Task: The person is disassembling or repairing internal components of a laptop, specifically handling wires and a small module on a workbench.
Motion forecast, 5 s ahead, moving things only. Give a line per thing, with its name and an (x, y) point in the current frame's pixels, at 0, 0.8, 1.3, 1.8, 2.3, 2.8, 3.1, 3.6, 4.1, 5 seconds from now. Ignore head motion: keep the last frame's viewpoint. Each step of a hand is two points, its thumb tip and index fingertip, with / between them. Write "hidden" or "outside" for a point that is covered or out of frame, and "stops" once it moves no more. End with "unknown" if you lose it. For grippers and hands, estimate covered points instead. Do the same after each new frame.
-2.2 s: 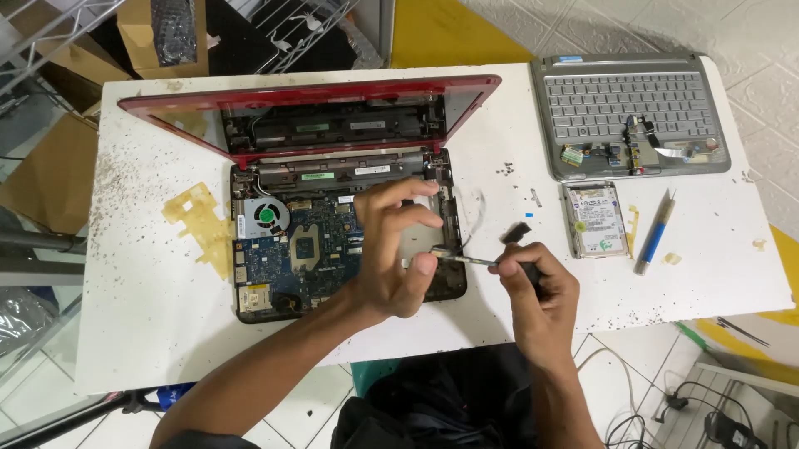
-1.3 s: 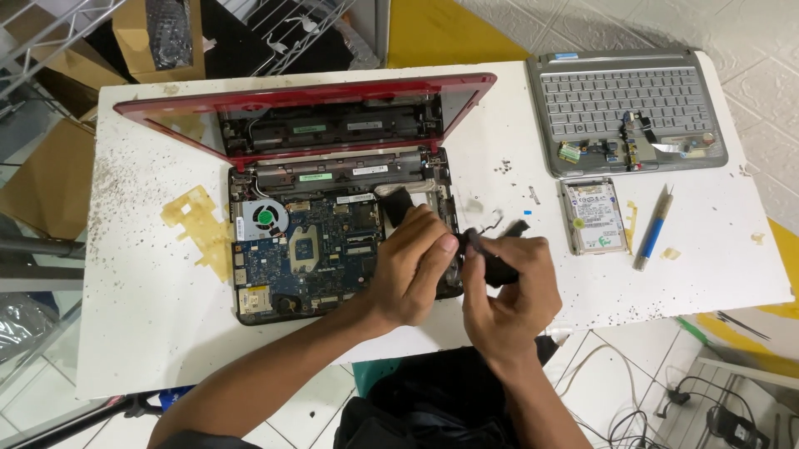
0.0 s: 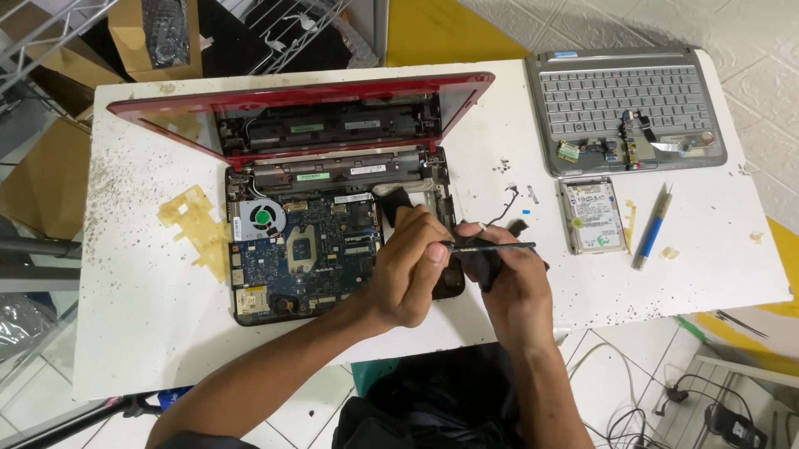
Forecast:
narrow circuit board with black cable: (489, 246) (490, 281) (491, 275) (491, 286) (497, 300) (499, 305) (500, 307) (483, 293) (490, 289) (463, 284)
black foam cloth: (484, 262) (503, 249) (501, 254) (518, 256) (550, 231) (598, 211) (596, 217) (500, 259) (500, 262) (483, 287)
left hand: (437, 245)/(447, 268) (476, 258)/(469, 282) (481, 255)/(464, 282) (481, 262)/(468, 287) (487, 272)/(470, 296) (485, 277)/(469, 300) (492, 281)/(476, 301) (485, 278)/(476, 312) (480, 281)/(472, 301) (462, 248)/(477, 264)
right hand: (503, 244)/(463, 238) (524, 239)/(507, 214) (531, 252)/(511, 235) (503, 252)/(493, 248) (542, 234)/(534, 224) (588, 216)/(583, 200) (575, 224)/(571, 212) (499, 264)/(482, 267) (489, 279)/(484, 259) (484, 285)/(460, 281)

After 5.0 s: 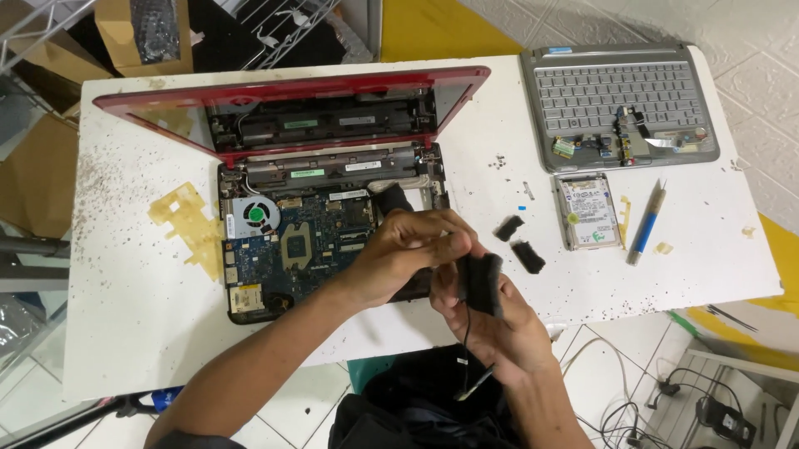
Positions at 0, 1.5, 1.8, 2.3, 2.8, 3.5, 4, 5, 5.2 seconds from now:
narrow circuit board with black cable: (462, 281) (447, 334) (516, 275) (469, 243) (493, 244) (487, 203) (513, 244) (517, 241) (509, 242)
black foam cloth: (482, 283) (448, 312) (512, 272) (483, 216) (576, 125) (579, 233) (529, 202) (499, 238) (499, 238)
blue-handled craft knife: (647, 224) (647, 224) (647, 224) (647, 224) (647, 224) (647, 224) (647, 224) (651, 212) (644, 204)
left hand: (461, 243)/(476, 260) (385, 178)/(426, 117) (521, 311)/(509, 271) (485, 288)/(456, 259) (498, 280)/(488, 263) (498, 251)/(483, 219) (522, 274)/(510, 240) (567, 264)/(544, 248) (557, 261)/(534, 247)
right hand: (483, 281)/(458, 277) (451, 324)/(456, 345) (524, 280)/(519, 286) (496, 225)/(490, 244) (581, 136)/(572, 133) (583, 244)/(619, 217) (537, 224)/(534, 234) (634, 191)/(647, 197) (642, 193)/(662, 198)

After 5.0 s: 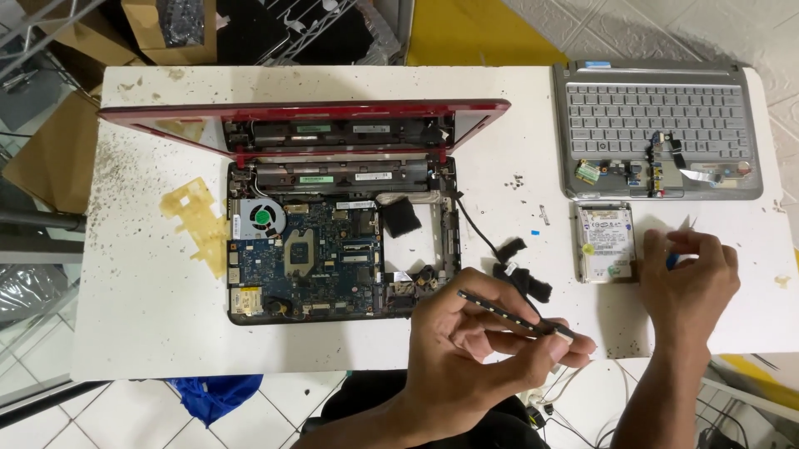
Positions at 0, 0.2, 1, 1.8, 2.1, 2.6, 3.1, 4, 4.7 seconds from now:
narrow circuit board with black cable: (512, 317) (503, 318) (505, 315) (499, 266) (490, 261) (475, 252) (480, 243) (472, 244) (426, 234)
blue-handled craft knife: (674, 257) (667, 246) (759, 302) (636, 351) (597, 351) (582, 332) (620, 311) (603, 307) (583, 272)
left hand: (562, 354)/(539, 330) (552, 350)/(528, 328) (547, 332)/(524, 313) (508, 275)/(508, 263) (507, 284)/(495, 252) (490, 271)/(478, 244) (463, 262)/(474, 234) (453, 257)/(466, 232) (403, 252)/(415, 225)
right hand: (658, 234)/(671, 242) (667, 237)/(688, 245) (791, 314)/(778, 298) (569, 306)/(583, 307) (542, 320)/(554, 311) (516, 305)/(522, 287) (531, 291)/(527, 278) (506, 265)/(523, 251) (476, 243)/(485, 224)

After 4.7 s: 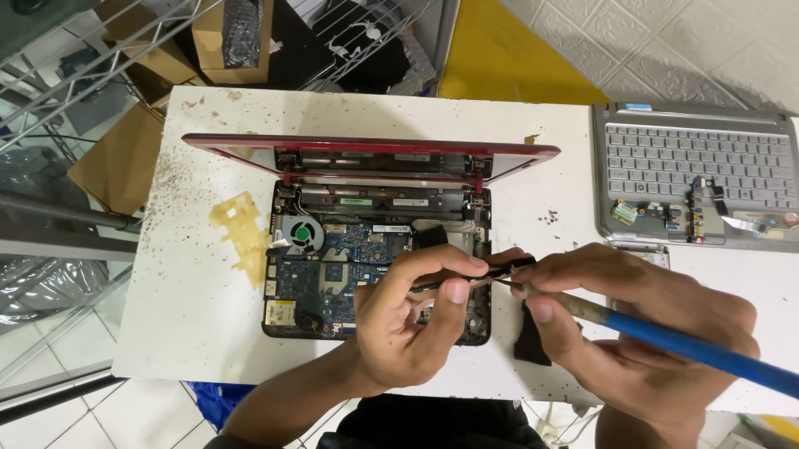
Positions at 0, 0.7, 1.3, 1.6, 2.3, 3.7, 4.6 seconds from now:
blue-handled craft knife: (643, 331) (633, 332) (632, 340) (625, 355) (595, 368) (607, 359) (651, 366)
left hand: (457, 290)/(468, 264) (464, 287)/(476, 261) (470, 291)/(480, 265) (470, 291)/(480, 262) (475, 289)/(482, 262) (479, 287)/(488, 258) (475, 288)/(489, 261)
right hand: (531, 289)/(540, 270) (519, 290)/(527, 279) (517, 301)/(534, 285) (526, 307)/(529, 285) (517, 299)/(535, 290) (520, 288)/(533, 286) (565, 310)/(587, 299)

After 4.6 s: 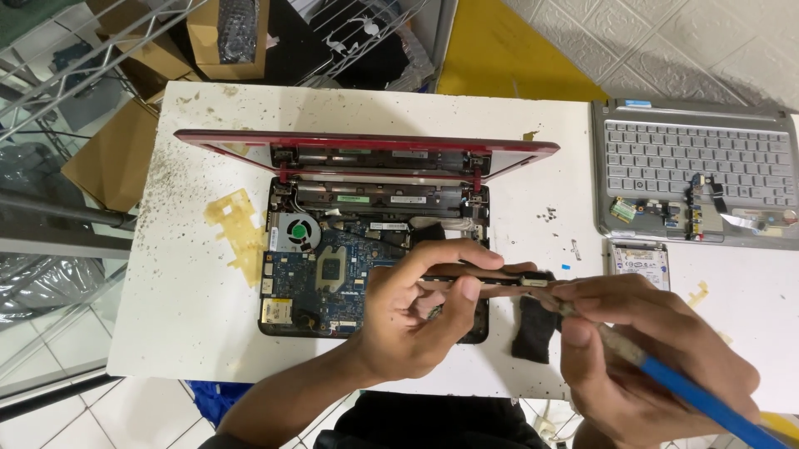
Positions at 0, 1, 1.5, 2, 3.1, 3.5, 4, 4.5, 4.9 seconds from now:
blue-handled craft knife: (655, 369) (578, 395) (577, 384) (581, 372) (601, 370) (637, 364) (576, 374) (565, 365) (561, 364)
right hand: (567, 311)/(589, 300) (526, 351)/(535, 336) (528, 343)/(547, 316) (531, 323)/(544, 316) (535, 301)/(566, 305) (575, 317)/(602, 314) (525, 323)/(534, 326) (516, 307)/(535, 313) (508, 299)/(535, 302)

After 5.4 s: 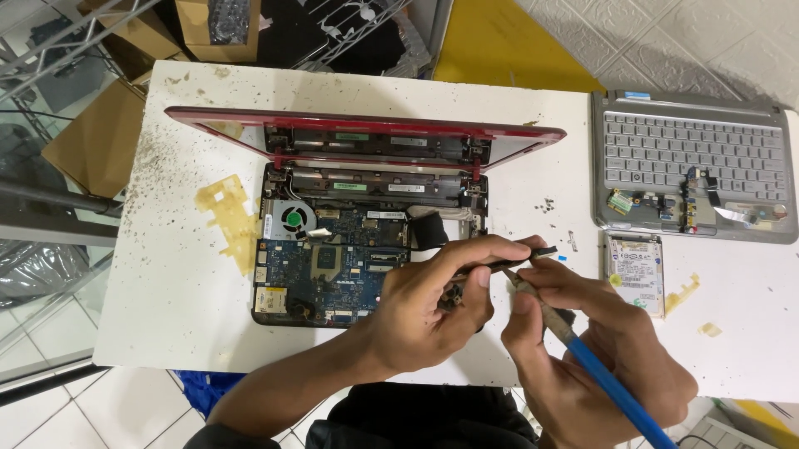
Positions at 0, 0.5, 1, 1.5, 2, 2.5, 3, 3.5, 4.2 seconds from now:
left hand: (491, 283)/(512, 245) (479, 270)/(510, 239) (487, 274)/(512, 243) (491, 280)/(517, 251) (490, 278)/(518, 250) (491, 276)/(517, 251) (489, 275)/(516, 247) (486, 269)/(510, 239) (483, 273)/(509, 238)
right hand: (522, 289)/(536, 296) (536, 283)/(558, 295) (522, 289)/(544, 296) (515, 289)/(543, 286) (521, 286)/(542, 287) (515, 289)/(541, 290) (513, 284)/(538, 285) (524, 297)/(550, 298) (531, 297)/(552, 301)

